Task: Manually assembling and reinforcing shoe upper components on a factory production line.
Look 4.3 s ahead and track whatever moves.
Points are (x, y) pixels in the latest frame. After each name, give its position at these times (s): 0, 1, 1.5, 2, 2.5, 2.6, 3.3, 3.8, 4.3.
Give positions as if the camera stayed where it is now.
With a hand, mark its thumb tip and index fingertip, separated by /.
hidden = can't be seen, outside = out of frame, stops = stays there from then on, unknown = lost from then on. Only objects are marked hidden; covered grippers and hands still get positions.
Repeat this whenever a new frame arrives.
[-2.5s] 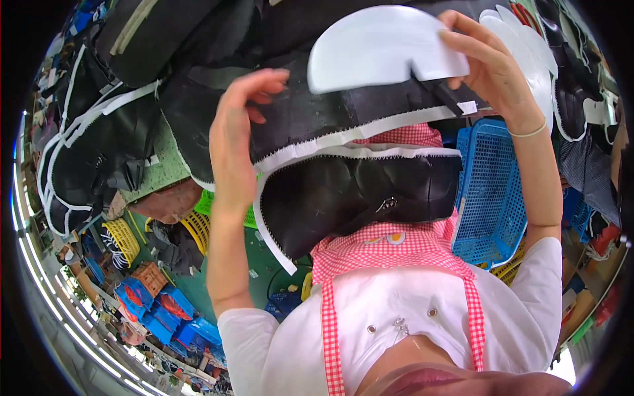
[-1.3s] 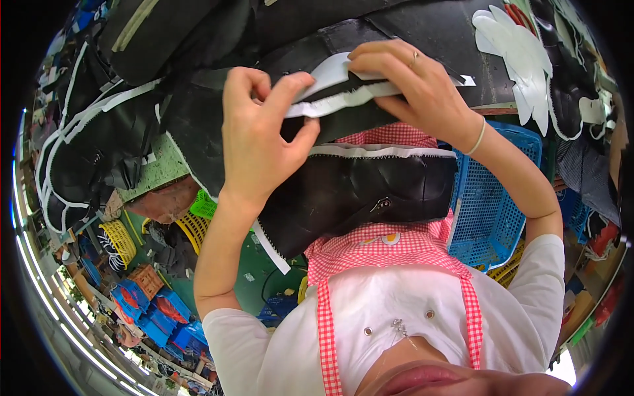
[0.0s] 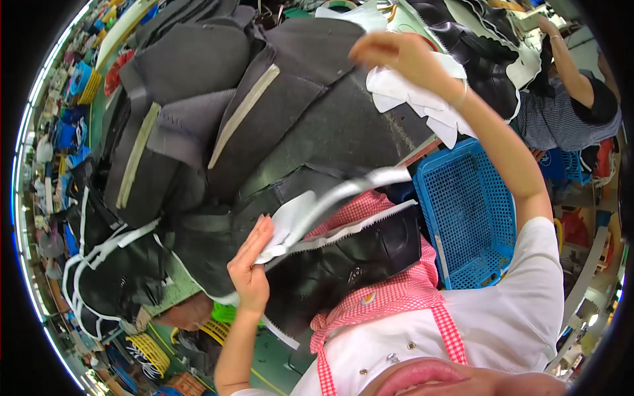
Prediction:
white notched heel stiffener: (287, 224) (301, 144) (301, 144) (301, 144) (301, 144) (301, 144) hidden hidden hidden
black boot upper with white edging: (272, 213) (279, 187) (279, 187) (279, 187) (276, 176) (275, 175) (299, 91) (334, 107) (351, 220)
white half-moon toe stiffener: hidden (358, 28) (368, 32) (278, 180) (271, 236) (270, 236) (294, 239) (324, 243) hidden
gray fur-backed boot lining: (163, 124) (172, 60) (155, 79) (155, 79) (155, 79) (155, 79) (155, 79) (155, 79) (156, 51)
left hand: (262, 252)/(272, 223) (125, 56)/(125, 51) (207, 190)/(217, 168) (227, 216)/(240, 201) (245, 229)/(241, 238) (245, 231)/(236, 240) (264, 142)/(275, 130) (283, 131)/(311, 142) (145, 109)/(153, 73)
right hand: (370, 66)/(360, 61) (371, 39)/(368, 24) (369, 14)/(360, 14) (310, 157)/(312, 151) (292, 224)/(300, 213) (304, 223)/(302, 209) (366, 124)/(342, 112) (376, 74)/(359, 55) (368, 193)/(352, 181)

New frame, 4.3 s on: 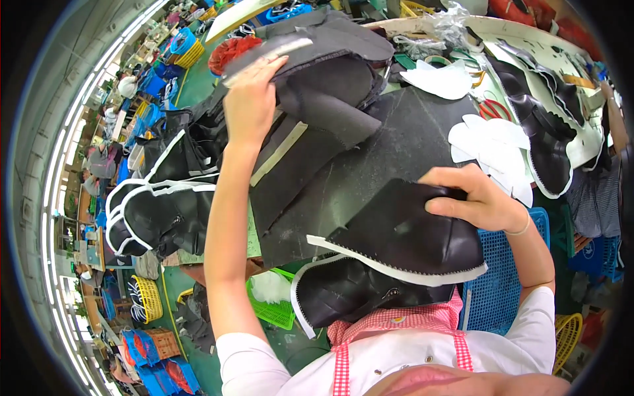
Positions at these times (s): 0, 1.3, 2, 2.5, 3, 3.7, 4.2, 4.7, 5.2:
black boot upper with white edging: (411, 233) (366, 277) (377, 259) (390, 267) (387, 263) (374, 274) (374, 242) (360, 268) (348, 288)
gray fur-backed boot lining: (302, 49) (322, 197) (346, 160) (342, 167) (342, 169) (358, 169) (380, 158) (392, 162) (362, 195)
left hand: (274, 89)/(288, 64) (321, 212)/(325, 203) (309, 226)/(339, 214) (329, 217)/(346, 216) (338, 216)/(348, 217) (317, 248)/(321, 233) (317, 231)/(302, 195) (348, 231)/(339, 218) (322, 276)/(331, 247)
right hand: (432, 210)/(423, 199) (361, 236)/(364, 224) (362, 221)/(368, 213) (363, 224)/(363, 216) (366, 223)/(368, 214) (392, 229)/(409, 216) (396, 216)/(416, 206) (380, 229)/(402, 215) (403, 250)/(423, 228)

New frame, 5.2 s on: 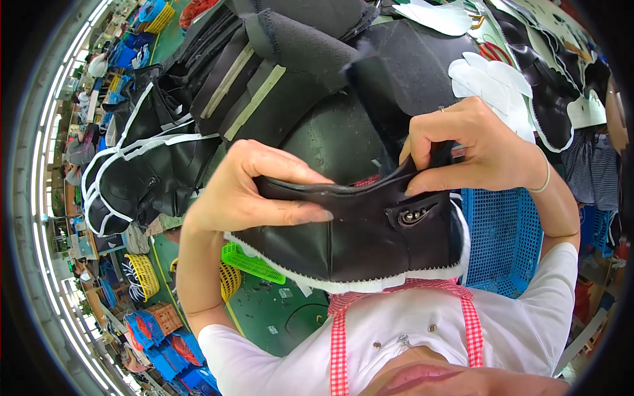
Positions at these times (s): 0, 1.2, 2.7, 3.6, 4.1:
black boot upper with white edging: (352, 238) (394, 243) (388, 235) (334, 153) (281, 90)
gray fur-backed boot lining: (376, 104) (385, 134) (399, 142) (359, 101) (349, 118)
left hand: (320, 224)/(329, 187) (352, 214)/(351, 193) (374, 196)/(361, 182) (299, 155)/(300, 148) (306, 132)/(289, 119)
right hand: (416, 188)/(437, 162) (447, 173)/(452, 148) (428, 146)/(439, 125) (435, 158)/(441, 137) (343, 103)/(322, 74)

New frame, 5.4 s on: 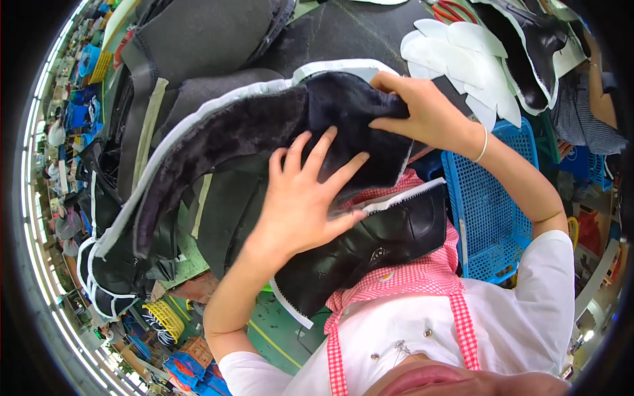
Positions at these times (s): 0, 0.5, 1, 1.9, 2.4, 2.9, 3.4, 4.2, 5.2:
black boot upper with white edging: (267, 89) (273, 96) (279, 89) (253, 89) (268, 100) (255, 121) (147, 115) (332, 212) (363, 243)
gray fur-backed boot lining: (287, 129) (283, 128) (292, 131) (281, 137) (290, 138) (275, 161) hidden hidden hidden
left hand: (338, 196)/(356, 153) (316, 195)/(322, 141) (335, 204)/(362, 155) (327, 192)/(334, 161) (294, 183)/(309, 162) (274, 186)/(292, 137) (95, 140)/(121, 122) (309, 281)/(250, 212) (318, 257)/(312, 244)
right hand: (378, 123)/(375, 94) (376, 105)/(381, 79) (378, 96)/(375, 63) (378, 187)/(335, 145) (362, 156)/(363, 149) (311, 111)/(294, 72) (359, 60)/(332, 32) (329, 280)/(297, 240) (379, 229)/(380, 203)

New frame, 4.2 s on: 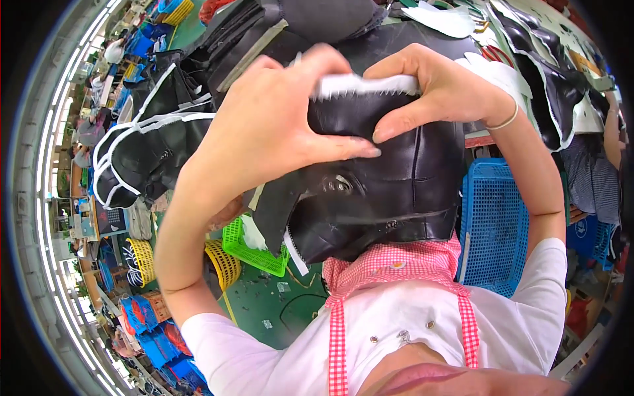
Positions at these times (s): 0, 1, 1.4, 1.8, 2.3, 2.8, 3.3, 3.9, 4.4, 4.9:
black boot upper with white edging: (371, 158) (374, 232) (367, 230) (377, 226) stops
gray fur-backed boot lining: (275, 208) (275, 208) (322, 116) outside (311, 9) (280, 46) stops
white half-moon toe stiffener: hidden hidden hidden hidden (451, 21) (493, 5) (467, 33) (451, 45) (386, 77) (378, 95)
bunch of black white-edged boot uppers: (154, 158) (154, 158) (154, 158) (154, 158) (154, 158) (154, 158) (170, 153) (129, 140) (147, 161) (149, 166)
left hand: (355, 160)/(341, 86) (337, 214)/(336, 198) (302, 169)/(324, 138) outside (307, 34)/(311, 12) (439, 80)/(434, 54) (158, 147)/(160, 111) (111, 146)/(103, 152) (194, 153)/(188, 146) (133, 122)/(120, 97)
right hand: (379, 143)/(361, 119) (397, 211)/(404, 188) (411, 181)/(411, 172) (462, 54)/(460, 52) (444, 36)/(448, 33) (499, 26)/(484, 27) (477, 25)/(462, 16) (462, 36)/(455, 26) (399, 80)/(391, 58) (395, 104)/(382, 91)

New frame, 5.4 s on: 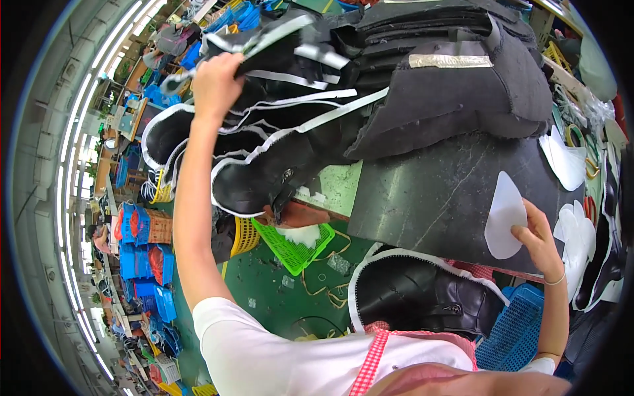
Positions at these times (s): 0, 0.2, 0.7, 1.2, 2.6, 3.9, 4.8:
white half-moon toe stiffener: (505, 217) (499, 216) (562, 202) (600, 220) (435, 222) (369, 210) (369, 210)
black boot upper with white edging: (258, 54) (235, 113) (149, 57) (450, 160) (474, 190) (469, 196) (469, 196)
left hand: (244, 76)/(245, 62) (290, 120)/(291, 109) (255, 56)/(249, 57) (436, 226)/(457, 188) (429, 196)/(442, 168) (547, 269)/(563, 244) (562, 245)/(568, 224)
right hand: (516, 233)/(506, 206) (510, 233)/(497, 205) (572, 213)/(567, 182) (606, 226)/(599, 195) (456, 227)/(463, 218) (596, 235)/(599, 231) (598, 244)/(601, 239)

